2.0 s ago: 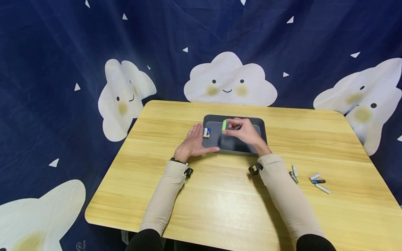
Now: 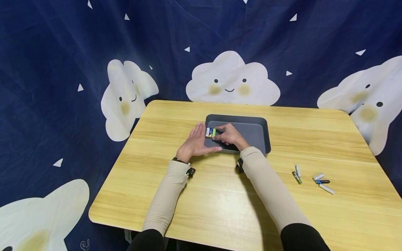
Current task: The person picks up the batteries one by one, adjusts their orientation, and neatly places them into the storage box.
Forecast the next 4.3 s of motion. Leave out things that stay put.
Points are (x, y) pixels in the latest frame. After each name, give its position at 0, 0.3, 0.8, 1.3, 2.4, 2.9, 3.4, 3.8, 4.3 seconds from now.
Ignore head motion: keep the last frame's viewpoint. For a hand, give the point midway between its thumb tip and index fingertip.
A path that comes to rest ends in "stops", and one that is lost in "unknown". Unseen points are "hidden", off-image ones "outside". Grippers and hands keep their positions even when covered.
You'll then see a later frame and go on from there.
right hand: (212, 133) (212, 133) (213, 133) (222, 127) (288, 135) (309, 153) (319, 167) (319, 178) (314, 180)

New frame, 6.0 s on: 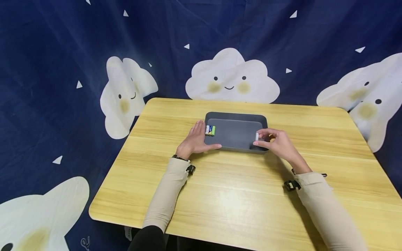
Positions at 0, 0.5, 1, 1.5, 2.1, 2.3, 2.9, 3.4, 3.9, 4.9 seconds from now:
white battery: (257, 137) (241, 130) (228, 128) (221, 129) (218, 130) stops
right hand: (255, 139) (239, 132) (226, 130) (219, 130) (215, 132) (214, 132) (213, 132) (215, 130) (226, 123) (289, 131)

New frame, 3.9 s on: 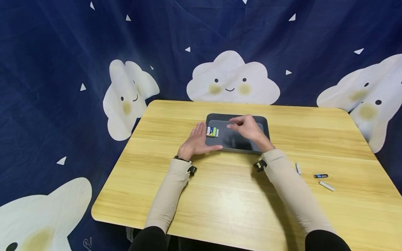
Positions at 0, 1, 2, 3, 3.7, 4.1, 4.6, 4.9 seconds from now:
black and blue battery: (321, 176) (321, 176) (321, 176) hidden (293, 150) (276, 141) (257, 132) (245, 128)
right hand: (227, 124) (289, 132) (322, 173) unknown

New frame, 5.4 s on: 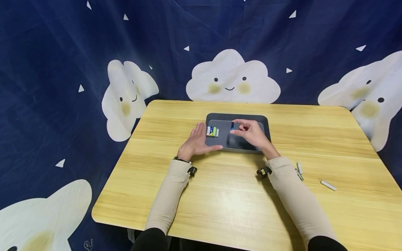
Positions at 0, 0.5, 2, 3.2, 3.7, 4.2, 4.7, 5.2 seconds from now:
black and blue battery: (232, 127) (227, 129) (221, 132) stops
right hand: (231, 126) (225, 128) (219, 133) (222, 129) (241, 126) (271, 130) (299, 142) (302, 161)

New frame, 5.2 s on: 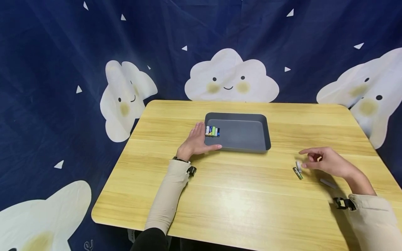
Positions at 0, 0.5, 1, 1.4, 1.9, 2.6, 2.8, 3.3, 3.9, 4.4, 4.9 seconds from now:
white battery: (298, 167) (298, 167) (299, 166) (299, 166) (300, 163) (291, 149) (287, 145) (268, 134) (243, 126) (231, 126) (226, 129)
right hand: (301, 160) (299, 167) (298, 168) (298, 168) (300, 165) (291, 151) (287, 146) (268, 136) (243, 128) (230, 126) (224, 128)

